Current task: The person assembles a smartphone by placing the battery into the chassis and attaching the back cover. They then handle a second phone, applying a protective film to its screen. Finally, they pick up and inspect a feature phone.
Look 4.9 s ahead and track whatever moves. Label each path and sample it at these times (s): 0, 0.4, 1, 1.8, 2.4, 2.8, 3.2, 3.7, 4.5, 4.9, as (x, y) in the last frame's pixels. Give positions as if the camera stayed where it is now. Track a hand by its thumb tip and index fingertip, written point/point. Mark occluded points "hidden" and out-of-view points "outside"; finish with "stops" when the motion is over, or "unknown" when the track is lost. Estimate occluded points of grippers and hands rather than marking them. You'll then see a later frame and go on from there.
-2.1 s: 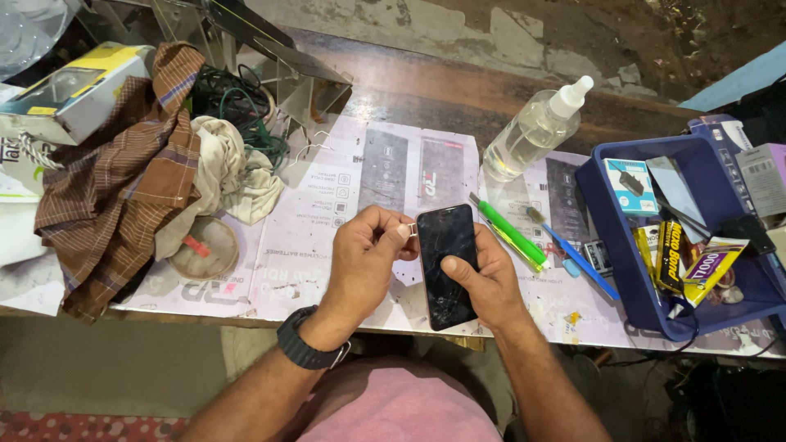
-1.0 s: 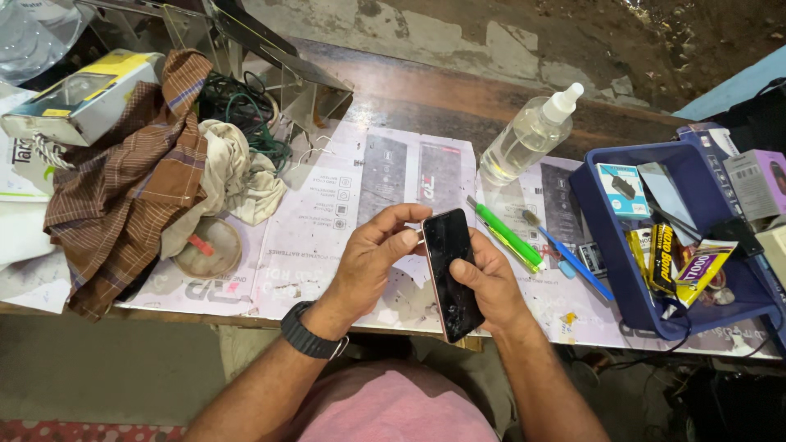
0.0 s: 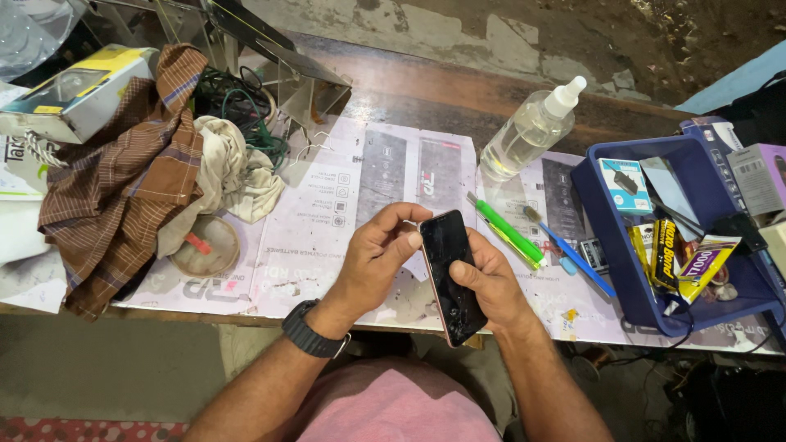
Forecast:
pink smartphone with cracked black screen: (452, 277) (445, 264) (439, 269) (435, 270) (383, 256) stops
left hand: (420, 238)/(428, 218) (403, 224)/(410, 203) (392, 224)/(393, 207) (403, 237)/(402, 220) (435, 336)/(425, 251) (431, 323)/(421, 245) (425, 310)/(419, 251) (395, 256)/(384, 237) (404, 260)/(399, 247) (406, 302)/(407, 257)
right hand: (455, 265)/(437, 238) (446, 250)/(441, 220) (445, 255)/(468, 215) (422, 287)/(441, 249) (440, 277)/(453, 268) (440, 275)/(445, 259) (444, 270)/(450, 256) (452, 257)/(463, 245) (437, 277)/(446, 250) (457, 305)/(444, 258)

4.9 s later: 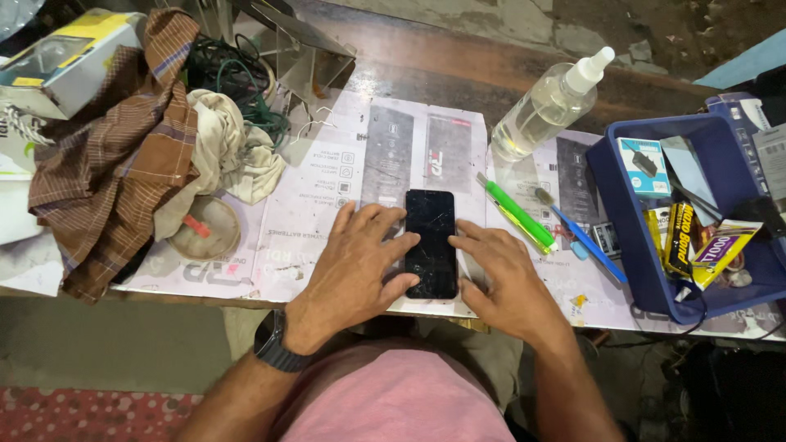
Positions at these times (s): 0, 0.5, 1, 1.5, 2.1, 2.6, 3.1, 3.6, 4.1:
pink smartphone with cracked black screen: (430, 243) (430, 243) (430, 243) (430, 243) (430, 243) (430, 243) (430, 243) (430, 243) (411, 228)
left hand: (413, 283)/(416, 237) (386, 266)/(385, 225) (378, 257)/(371, 221) (347, 280)/(335, 259) (366, 401)/(359, 389) (363, 437)/(351, 421) outside/(311, 437) (372, 297)/(346, 256) (399, 298)/(385, 251)
right hand: (466, 287)/(454, 239) (427, 276)/(423, 238) (417, 265)/(410, 230) (543, 279)/(554, 260) (551, 359)/(564, 342) (553, 384)/(571, 365) (545, 394)/(566, 370) (404, 259)/(429, 231) (404, 262)/(438, 204)

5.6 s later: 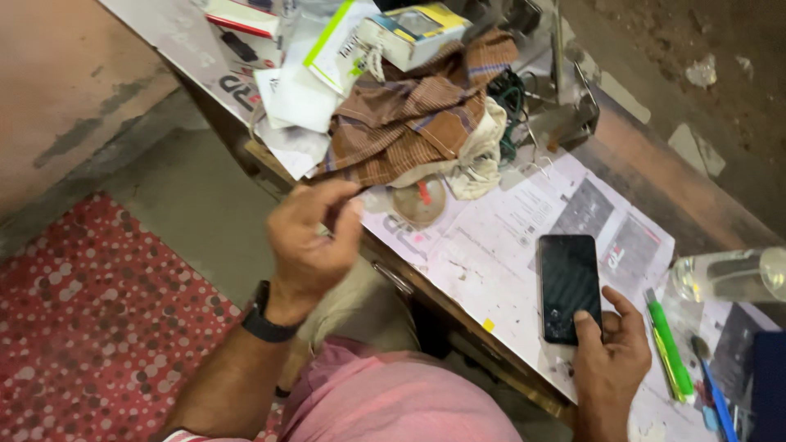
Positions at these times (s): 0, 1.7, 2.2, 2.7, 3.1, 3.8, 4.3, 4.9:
pink smartphone with cracked black screen: (570, 289) hidden hidden (590, 266) (564, 273) (557, 280) (565, 287) (574, 303)
white paper slip: (295, 149) (295, 149) (295, 149) (295, 149) (292, 153) (240, 151) (532, 282) (618, 310)
left hand: (353, 201)/(348, 188) (179, 32)/(165, 7) (225, 84)/(174, 19) (256, 168)/(252, 183) (267, 139)/(263, 160) (213, 144)/(209, 156) (508, 271)/(478, 274) (564, 281)/(544, 262)

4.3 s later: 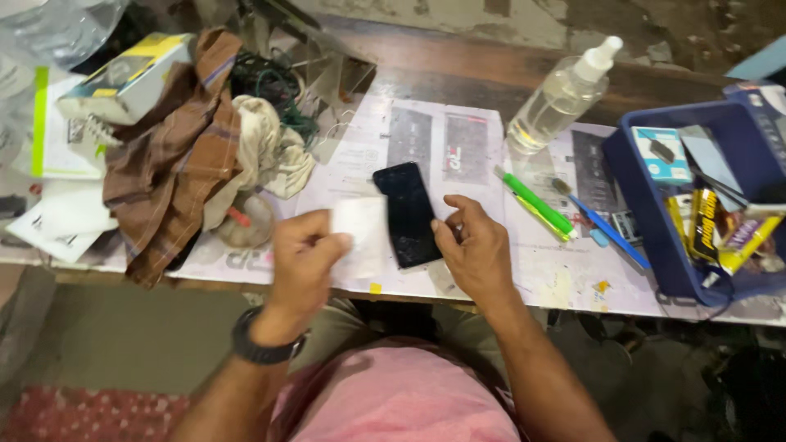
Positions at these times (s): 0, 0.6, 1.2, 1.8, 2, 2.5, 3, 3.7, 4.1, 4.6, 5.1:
pink smartphone with cracked black screen: (409, 215) (423, 223) (415, 207) (413, 210) (415, 213) (411, 207) (429, 226) (436, 228) (433, 226) (434, 224) (441, 232)
white paper slip: (357, 236) (486, 208) (461, 218) (503, 258) (512, 259) (462, 241) (463, 211) (479, 220) (479, 217) (471, 215) (460, 220)
red rubber band: hidden (594, 224) (594, 224) (594, 224) (594, 224) (594, 224) (594, 224) hidden hidden hidden (464, 204)
left hand: (338, 238)/(315, 258) (401, 212)/(379, 206) (405, 218)/(377, 185) (393, 221)/(405, 160) (401, 229)/(403, 169) (405, 194)/(415, 165) (423, 188)/(426, 177) (429, 216)/(442, 167) (421, 214)/(431, 194) (425, 213)/(431, 204) (447, 222)/(444, 208)
right hand: (441, 222)/(451, 195) (479, 212)/(478, 196) (446, 219)/(438, 210) (446, 259)/(446, 253) (441, 262)/(451, 256) (446, 242)/(451, 233) (458, 210)/(473, 177) (445, 230)/(444, 205) (544, 210)/(551, 194) (592, 231)/(591, 228) (472, 207)/(476, 205)

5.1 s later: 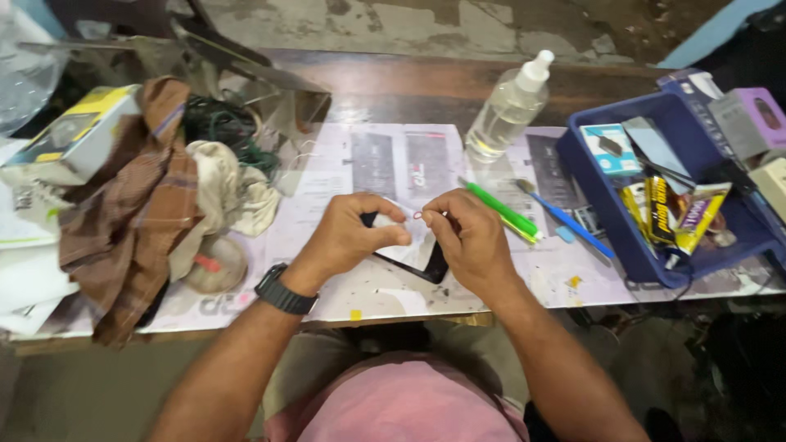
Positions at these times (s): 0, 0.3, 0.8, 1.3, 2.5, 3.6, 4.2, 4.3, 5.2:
pink smartphone with cracked black screen: (403, 246) (397, 243) (390, 225) (385, 211) (380, 192) (393, 209) (389, 217) (380, 190) (390, 235)
white paper slip: (407, 239) (402, 238) (392, 220) (385, 207) (377, 189) (388, 208) (383, 216) (373, 190) (382, 227)
red rubber band: (419, 216) (407, 217) (407, 211) (410, 206) (455, 199) (432, 198) (396, 216) (382, 192) (383, 234)
left hand: (406, 235)/(402, 221) (396, 219)/(397, 217) (382, 202)/(382, 202) (375, 196)/(374, 194) (359, 188)/(360, 175) (372, 206)/(371, 183) (363, 210)/(365, 185) (353, 194)/(350, 169) (362, 228)/(360, 205)
right hand: (428, 217)/(431, 215) (423, 209)/(423, 208) (458, 199)/(449, 209) (459, 208)/(455, 217) (434, 219)/(456, 172) (402, 232)/(442, 154) (449, 226)/(390, 229) (418, 231)/(391, 251) (487, 250)/(408, 224)

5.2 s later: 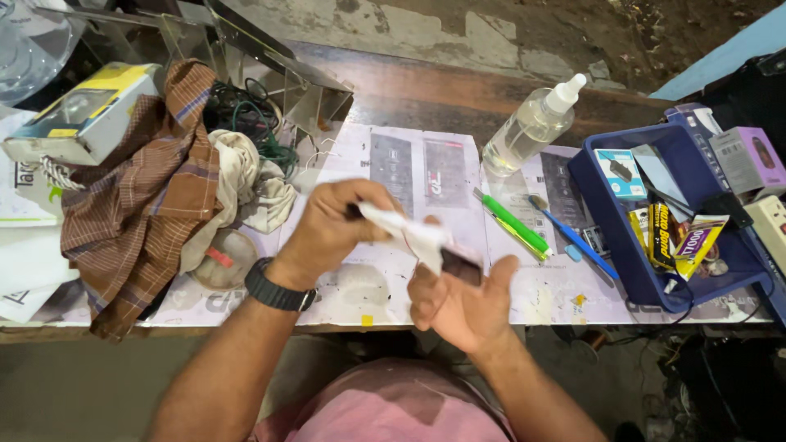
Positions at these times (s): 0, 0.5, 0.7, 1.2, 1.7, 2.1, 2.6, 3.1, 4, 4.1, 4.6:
pink smartphone with cracked black screen: (415, 242) (410, 281) (413, 288) (403, 294) (400, 298) (402, 270) (391, 213) (408, 233) (394, 249) (393, 247) (436, 279)
white paper slip: (408, 233) (403, 288) (401, 299) (400, 300) (394, 302) (395, 273) (384, 224) (403, 238) (388, 254) (386, 251) (430, 287)
red rubber band: (407, 241) (409, 284) (407, 293) (405, 294) (397, 303) (398, 273) (387, 221) (406, 235) (390, 250) (389, 247) (437, 289)
wooden drawer with metal handle: hidden hidden hidden hidden hidden hidden hidden hidden (274, 343) (271, 342) (234, 381)
left hand: (388, 233)/(388, 209) (402, 277)/(417, 231) (401, 288)/(420, 258) (403, 285)/(428, 254) (405, 281)/(423, 265) (400, 247)/(402, 240) (377, 201)/(375, 190) (352, 319)/(336, 301) (235, 350)/(246, 352) (234, 350)/(253, 356) (221, 410)/(243, 410)
right hand: (512, 265)/(431, 232) (434, 306)/(421, 234) (437, 310)/(409, 242) (436, 304)/(407, 236) (431, 305)/(403, 235) (489, 316)/(447, 272) (439, 251)/(449, 224) (437, 226)/(439, 198) (415, 242)/(422, 217) (414, 239)/(422, 215) (462, 293)/(485, 267)

